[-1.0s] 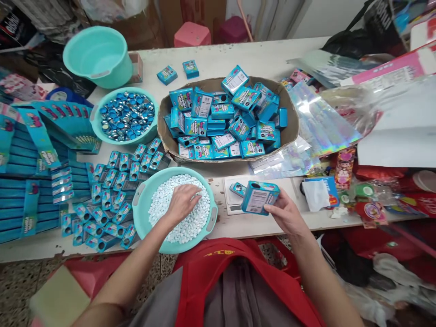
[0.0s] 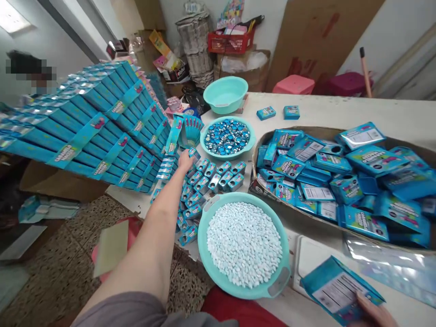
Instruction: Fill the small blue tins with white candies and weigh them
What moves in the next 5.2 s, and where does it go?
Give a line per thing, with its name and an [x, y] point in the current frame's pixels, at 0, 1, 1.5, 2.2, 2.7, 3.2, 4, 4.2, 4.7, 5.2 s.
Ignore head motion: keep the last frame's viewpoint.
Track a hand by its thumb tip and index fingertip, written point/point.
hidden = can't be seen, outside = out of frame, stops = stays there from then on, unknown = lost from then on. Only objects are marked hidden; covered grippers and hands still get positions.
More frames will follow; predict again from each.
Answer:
small blue tin: [339, 290] [305, 263] [283, 253] [258, 242] [255, 242] [259, 243] [285, 256] [292, 258] [268, 247] [254, 245]
left hand: [194, 156]/[190, 150] [240, 213]/[239, 208] unknown
right hand: [351, 283]/[341, 276] [315, 252]/[309, 245] unknown

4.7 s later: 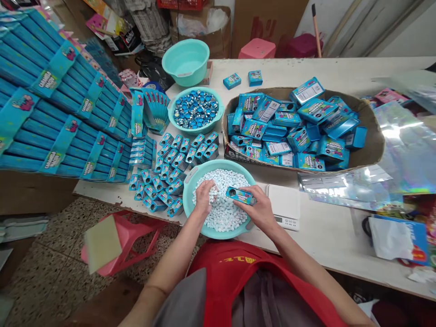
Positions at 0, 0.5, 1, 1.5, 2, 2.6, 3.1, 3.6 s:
small blue tin: [240, 196] [229, 198] [230, 198] [231, 195] [231, 196] [240, 197] [247, 199] [269, 193]
left hand: [213, 180]/[214, 186] [210, 173]/[209, 175] [215, 169]/[214, 177] [215, 167]/[217, 174] [218, 167]/[219, 177] [228, 168]/[227, 174] [235, 185]/[234, 183] [263, 183]/[260, 176]
right hand: [234, 200]/[238, 190] [222, 201]/[226, 192] [223, 199]/[226, 188] [225, 197]/[228, 187] [226, 198]/[228, 189] [237, 201]/[241, 190] [245, 203]/[249, 192] [267, 195]/[271, 185]

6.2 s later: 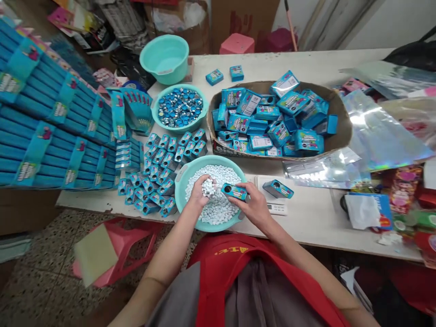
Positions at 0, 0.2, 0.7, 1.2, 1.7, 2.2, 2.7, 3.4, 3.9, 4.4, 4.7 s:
small blue tin: [234, 192] [223, 195] [222, 192] [220, 191] [220, 187] [222, 185] [240, 190] [228, 188] [221, 190] [222, 185] [224, 190]
handful of white candies: hidden hidden hidden hidden hidden hidden hidden [206, 187] [208, 181] [210, 178] [212, 183]
right hand: [229, 198]/[235, 188] [220, 198]/[222, 190] [214, 196]/[218, 186] [213, 194]/[216, 184] [213, 191]/[216, 181] [216, 189]/[219, 180] [235, 195]/[240, 183] [224, 193]/[227, 184] [217, 194]/[219, 185] stops

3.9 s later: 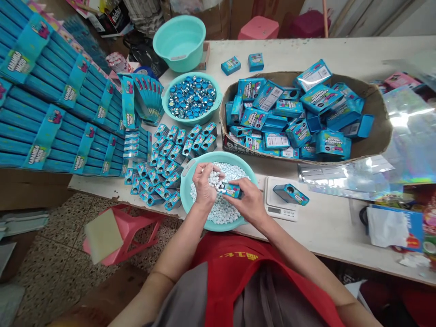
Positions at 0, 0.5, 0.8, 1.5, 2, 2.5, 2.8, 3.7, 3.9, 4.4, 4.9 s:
small blue tin: [230, 190] [231, 185] [232, 190] [238, 189] [241, 194] [303, 225] [331, 233] [327, 232] [325, 231] [326, 229] [323, 226]
handful of white candies: [216, 180] [219, 177] [220, 182] [232, 183] [216, 177] hidden hidden hidden hidden hidden hidden
left hand: [212, 163]/[211, 167] [214, 158]/[216, 170] [216, 158]/[218, 171] [226, 161]/[228, 175] [215, 155]/[217, 170] [295, 162]/[286, 176] [311, 162]/[302, 176] [295, 154]/[290, 170] [291, 152]/[287, 168] [243, 159]/[241, 164] [285, 184]/[282, 184]
right hand: [224, 193]/[228, 184] [225, 192]/[229, 182] [227, 191]/[230, 182] [232, 194]/[236, 185] [237, 198]/[241, 188] [303, 227]/[309, 219] [334, 233]/[341, 229] [331, 231]/[337, 226] [328, 230]/[334, 225] [328, 228]/[335, 223] [326, 226]/[332, 221]

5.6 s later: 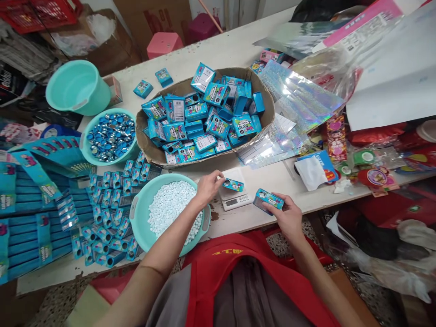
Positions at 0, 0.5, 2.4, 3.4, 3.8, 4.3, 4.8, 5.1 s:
small blue tin: [268, 202] [266, 201] [236, 185] [200, 198] [184, 207] [182, 206] [132, 205] [58, 210]
left hand: [222, 178]/[223, 179] [227, 183]/[234, 182] [73, 260]/[70, 259] [166, 210]/[169, 207] [165, 212]/[174, 206] [153, 211]/[155, 205] [122, 211]/[117, 199] [51, 213]/[29, 213]
right hand: [264, 202]/[271, 194] [262, 202]/[268, 194] [255, 188]/[257, 185] [196, 206]/[198, 195] [181, 213]/[180, 204] [176, 214]/[178, 202] [169, 203]/[174, 187] [209, 179]/[218, 173]

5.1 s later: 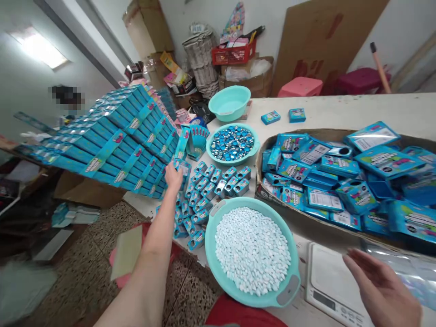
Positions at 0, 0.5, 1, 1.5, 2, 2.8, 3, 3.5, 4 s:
small blue tin: [313, 152] [313, 150] [331, 162] [315, 231] [287, 255] [269, 252] [267, 252] [268, 247] [268, 247]
left hand: [180, 170]/[172, 162] [192, 180]/[189, 176] [237, 235]/[227, 227] [250, 220]/[248, 221] [243, 217]/[246, 223] [256, 218]/[253, 218] [258, 219]/[255, 218] [259, 219]/[256, 218] [263, 222]/[262, 221]
right hand: [340, 252]/[345, 249] [313, 160]/[328, 144] [330, 164]/[339, 161] [320, 237]/[319, 226] [282, 258]/[287, 246] [263, 257]/[267, 245] [264, 256]/[268, 245] [262, 252]/[267, 241] [262, 252]/[266, 240]

